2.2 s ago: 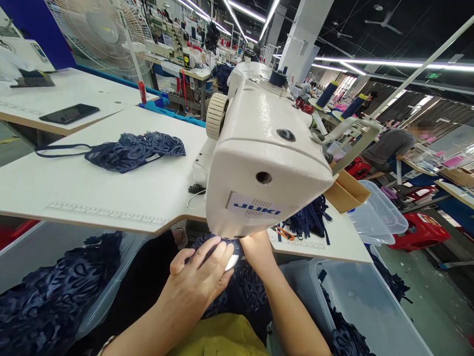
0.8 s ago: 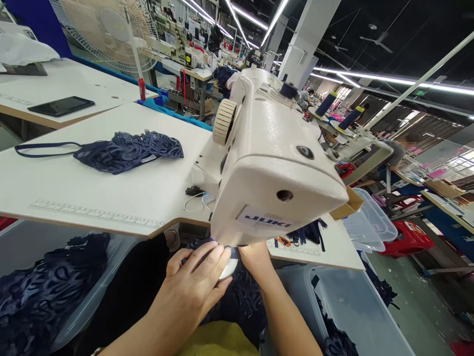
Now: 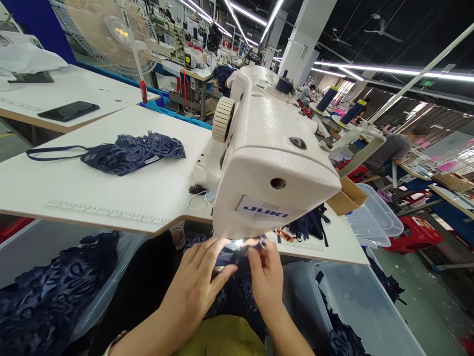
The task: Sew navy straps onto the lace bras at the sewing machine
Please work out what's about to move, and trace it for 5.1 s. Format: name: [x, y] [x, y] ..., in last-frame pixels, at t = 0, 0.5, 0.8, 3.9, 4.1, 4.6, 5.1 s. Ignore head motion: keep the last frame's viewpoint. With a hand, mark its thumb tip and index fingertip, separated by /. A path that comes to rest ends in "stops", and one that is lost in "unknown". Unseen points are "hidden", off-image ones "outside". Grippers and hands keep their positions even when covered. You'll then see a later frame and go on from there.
navy lace bra: [234, 282] [227, 288] [228, 292] [241, 324] [242, 299] [250, 289] [239, 303]
left hand: [230, 266]/[229, 243] [214, 272]/[224, 270] [217, 278]/[223, 275] [191, 297]/[207, 291] [225, 285]/[228, 289] [213, 292]/[211, 297] [216, 305]/[204, 311]
right hand: [252, 250]/[247, 249] [241, 316]/[228, 318] [242, 316]/[232, 318] [269, 338]/[261, 330] [253, 308]/[247, 278] [269, 268]/[264, 260] [232, 319]/[229, 327]

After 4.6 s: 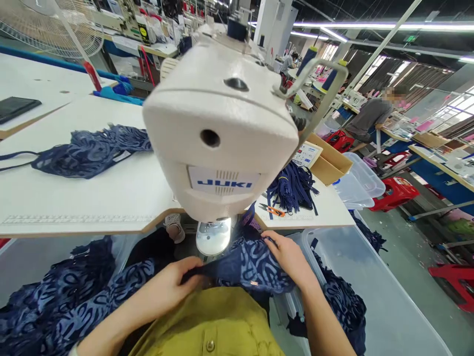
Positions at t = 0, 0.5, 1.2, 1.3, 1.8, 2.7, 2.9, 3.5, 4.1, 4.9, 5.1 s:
navy lace bra: [246, 265] [230, 281] [230, 266] [229, 264] [228, 264] [228, 265] [227, 267] [229, 269] [233, 269] [230, 272] [227, 272]
left hand: [209, 275]/[209, 280] [207, 287]/[196, 294] [208, 256]/[215, 236] [212, 260]/[222, 243] [210, 257]/[219, 235] [211, 256]/[216, 232] [210, 253]/[214, 231] [212, 254]/[216, 230] [169, 264]/[183, 260] [202, 263]/[222, 243] [197, 256]/[219, 237]
right hand: [263, 244]/[257, 238] [224, 296]/[223, 302] [230, 233]/[232, 238] [230, 232]/[231, 231] [230, 223]/[226, 232] [230, 221]/[229, 234] [230, 222]/[227, 234] [232, 222]/[227, 228] [254, 253]/[255, 254] [233, 223]/[231, 220] [232, 219]/[230, 223]

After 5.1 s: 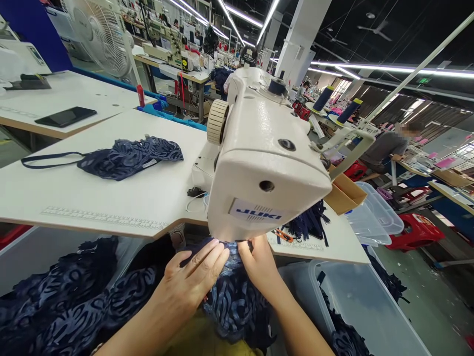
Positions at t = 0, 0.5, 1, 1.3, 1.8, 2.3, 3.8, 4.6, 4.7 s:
navy lace bra: [234, 297] [234, 295] [239, 283] [237, 283] [231, 283] [246, 289] [238, 288] [234, 292] [241, 288]
navy bra strap: hidden hidden [267, 218] [262, 223] [262, 223] [286, 245] [257, 241] [249, 245] [247, 243]
left hand: [207, 274]/[231, 256] [205, 275]/[229, 255] [201, 273]/[227, 254] [206, 276]/[231, 255] [205, 276]/[230, 255] [219, 286]/[241, 262] [208, 285]/[233, 271] [205, 281]/[224, 265] [209, 282]/[231, 268]
right hand: [243, 239]/[241, 242] [242, 239]/[239, 237] [264, 229]/[263, 236] [251, 252]/[252, 253] [248, 243]/[241, 252] [320, 243]/[305, 252] [257, 238]/[259, 230] [250, 243]/[246, 235] [247, 242]/[243, 235]

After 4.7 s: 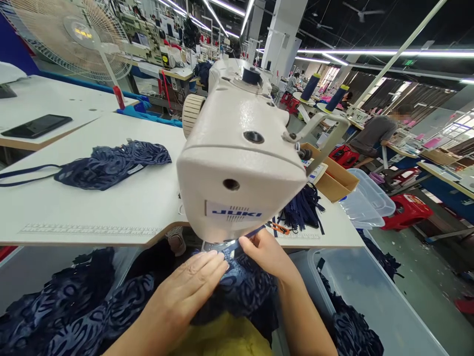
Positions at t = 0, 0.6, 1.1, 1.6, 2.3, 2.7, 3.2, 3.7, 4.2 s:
navy bra strap: [241, 241] [232, 245] [232, 246] hidden hidden hidden hidden hidden hidden
left hand: [204, 285]/[226, 268] [211, 295]/[230, 274] [216, 284]/[232, 267] [219, 281]/[235, 261] [226, 272]/[235, 251] [228, 269]/[236, 248] [230, 269]/[234, 252] [230, 266]/[230, 248] [228, 268]/[230, 251]
right hand: [241, 241]/[237, 234] [230, 242]/[231, 240] [231, 242]/[229, 239] unknown

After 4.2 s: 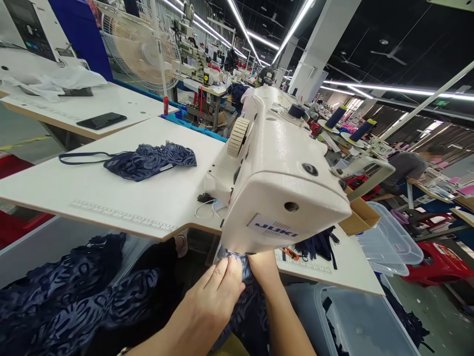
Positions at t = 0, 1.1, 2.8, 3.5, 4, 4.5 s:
navy lace bra: [250, 305] [253, 302] [230, 315] [213, 304] [223, 311] [234, 304]
left hand: [240, 281]/[243, 263] [242, 278]/[245, 261] [183, 307]/[160, 328] [129, 251]/[129, 247] [210, 289]/[217, 292] [220, 290]/[217, 303]
right hand: [244, 234]/[235, 219] [247, 231]/[239, 218] [291, 257]/[288, 257] unknown

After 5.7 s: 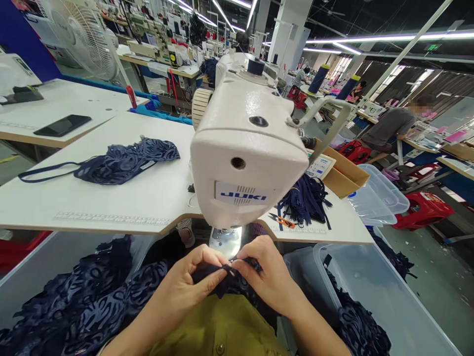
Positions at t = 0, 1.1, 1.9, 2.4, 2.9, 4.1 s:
navy lace bra: [236, 280] [238, 277] [230, 270] [238, 269] stops
left hand: [223, 269]/[219, 271] [225, 287]/[235, 277] [209, 269]/[221, 254] [218, 268]/[234, 255] [227, 258]/[236, 243] [228, 254]/[232, 239]
right hand: [238, 264]/[238, 259] [245, 271]/[243, 271] [236, 243]/[236, 238] [241, 230]/[241, 231] [238, 219]/[233, 225] [235, 218]/[226, 211]

